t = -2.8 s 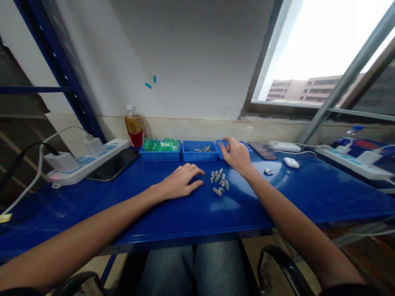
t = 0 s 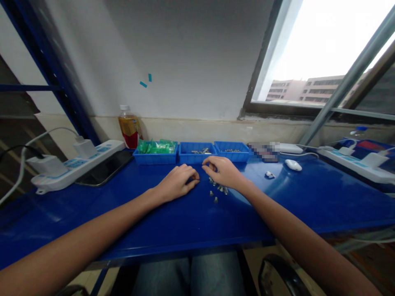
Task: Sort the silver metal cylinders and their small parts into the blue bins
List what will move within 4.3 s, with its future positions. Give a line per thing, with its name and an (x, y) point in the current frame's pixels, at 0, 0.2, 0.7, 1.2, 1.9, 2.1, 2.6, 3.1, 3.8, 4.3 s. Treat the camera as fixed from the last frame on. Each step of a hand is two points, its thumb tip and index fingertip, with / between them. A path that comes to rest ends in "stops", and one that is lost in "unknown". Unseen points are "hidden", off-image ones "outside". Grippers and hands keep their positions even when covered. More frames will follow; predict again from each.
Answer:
silver metal cylinder: (195, 178) (196, 172) (196, 169) (196, 168) (196, 168) hidden hidden hidden hidden hidden
silver metal cylinder: hidden hidden hidden hidden hidden hidden (203, 190) (197, 171) stops
left hand: (198, 182)/(197, 181) (197, 174)/(195, 175) (199, 170)/(193, 172) (198, 168)/(193, 171) (196, 166)/(194, 170) (200, 171)/(199, 175) (203, 192)/(205, 194) (196, 170)/(192, 172) (197, 175)/(196, 173) (197, 173)/(197, 171)
right hand: (205, 168)/(204, 168) (203, 175)/(201, 170) (200, 174)/(197, 174) (200, 174)/(198, 172) (199, 173)/(197, 168) (203, 166)/(203, 165) (220, 154)/(219, 153) (203, 175)/(200, 172) (201, 172)/(200, 174) (200, 171)/(199, 171)

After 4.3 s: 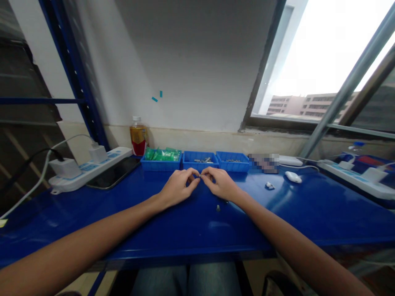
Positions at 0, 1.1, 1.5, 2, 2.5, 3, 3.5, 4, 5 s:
silver metal cylinder: hidden hidden (204, 193) (195, 180) (197, 177) (194, 168) hidden hidden hidden
left hand: (200, 180)/(200, 178) (216, 218)/(226, 208) (201, 195)/(206, 197) (197, 181)/(192, 171) (198, 179)/(196, 171) (193, 172)/(192, 173) (196, 174)/(197, 179) (213, 194)/(217, 193) (199, 184)/(199, 182)
right hand: (203, 178)/(202, 178) (242, 153)/(242, 154) (220, 163)/(219, 164) (199, 186)/(198, 181) (199, 183)/(199, 181) (196, 170)/(194, 174) (203, 167)/(203, 168) (223, 159)/(223, 160) (205, 176)/(205, 175)

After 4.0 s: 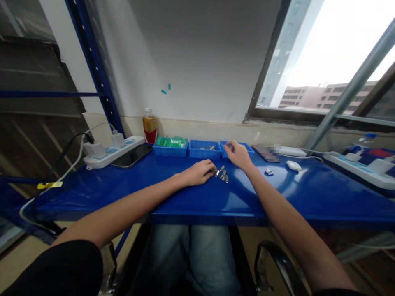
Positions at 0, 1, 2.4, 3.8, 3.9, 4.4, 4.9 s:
left hand: (215, 175)/(218, 175) (203, 168)/(203, 166) (206, 158)/(208, 159) (207, 159)/(204, 151) (205, 157)/(205, 152) (204, 155)/(202, 157) (211, 174)/(213, 171)
right hand: (225, 147)/(226, 148) (209, 162)/(209, 160) (211, 152)/(210, 152) (209, 162)/(205, 160) (208, 160)/(205, 159) (206, 160)/(203, 156) (231, 144)/(231, 144)

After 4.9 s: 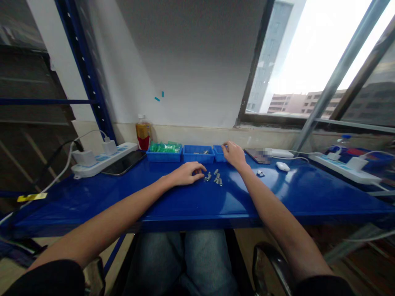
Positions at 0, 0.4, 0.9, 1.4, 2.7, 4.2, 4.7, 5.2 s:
left hand: (205, 177)/(206, 174) (198, 177)/(201, 177) (195, 162)/(194, 160) (197, 159)/(196, 158) (202, 176)/(204, 175) (199, 158)/(197, 166) (209, 180)/(213, 177) (208, 184)/(209, 184)
right hand: (223, 148)/(223, 147) (225, 155)/(220, 149) (204, 161)/(198, 159) (199, 161)/(198, 161) (218, 153)/(218, 153) (200, 163)/(198, 161) (229, 150)/(231, 149) (212, 157)/(212, 157)

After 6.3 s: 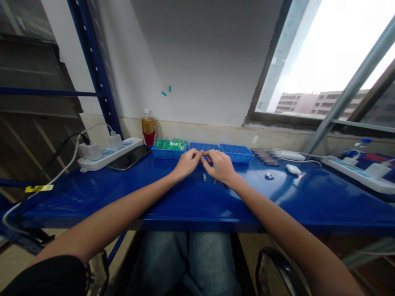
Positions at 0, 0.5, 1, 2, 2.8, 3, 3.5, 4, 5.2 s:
bunch of silver metal cylinders: (223, 178) (223, 178) (223, 178) (223, 178) (223, 178) (223, 178) (227, 181) hidden (189, 172)
left hand: (203, 151)/(200, 160) (203, 155)/(203, 156) (213, 174)/(210, 176) (205, 155)/(201, 156) (204, 154)/(203, 161) (206, 164)/(208, 165) (230, 193)/(232, 171) (203, 181)/(208, 176) (190, 177)/(191, 171)
right hand: (203, 160)/(204, 159) (206, 156)/(205, 156) (220, 149)/(222, 150) (205, 161)/(203, 160) (205, 158)/(204, 157) (219, 147)/(220, 149) (229, 149)/(231, 149) (212, 157)/(212, 156) (193, 179)/(193, 173)

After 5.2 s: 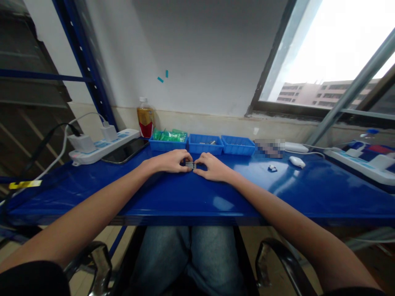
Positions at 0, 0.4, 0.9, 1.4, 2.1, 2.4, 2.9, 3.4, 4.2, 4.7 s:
silver metal cylinder: hidden hidden hidden hidden hidden hidden hidden hidden (180, 163) (195, 156)
left hand: (191, 170)/(192, 163) (187, 170)/(187, 164) (186, 168)/(186, 162) (182, 166)/(183, 164) (188, 170)/(188, 164) (188, 170)/(188, 166) (183, 164)/(190, 165) (185, 168)/(193, 169) (179, 165)/(176, 164) (193, 157)/(194, 158)
right hand: (194, 172)/(194, 166) (195, 170)/(195, 165) (194, 170)/(195, 164) (194, 170)/(194, 164) (193, 171)/(193, 164) (193, 171)/(194, 166) (192, 173)/(193, 164) (191, 173)/(192, 163) (192, 171)/(193, 163) (196, 158)/(196, 158)

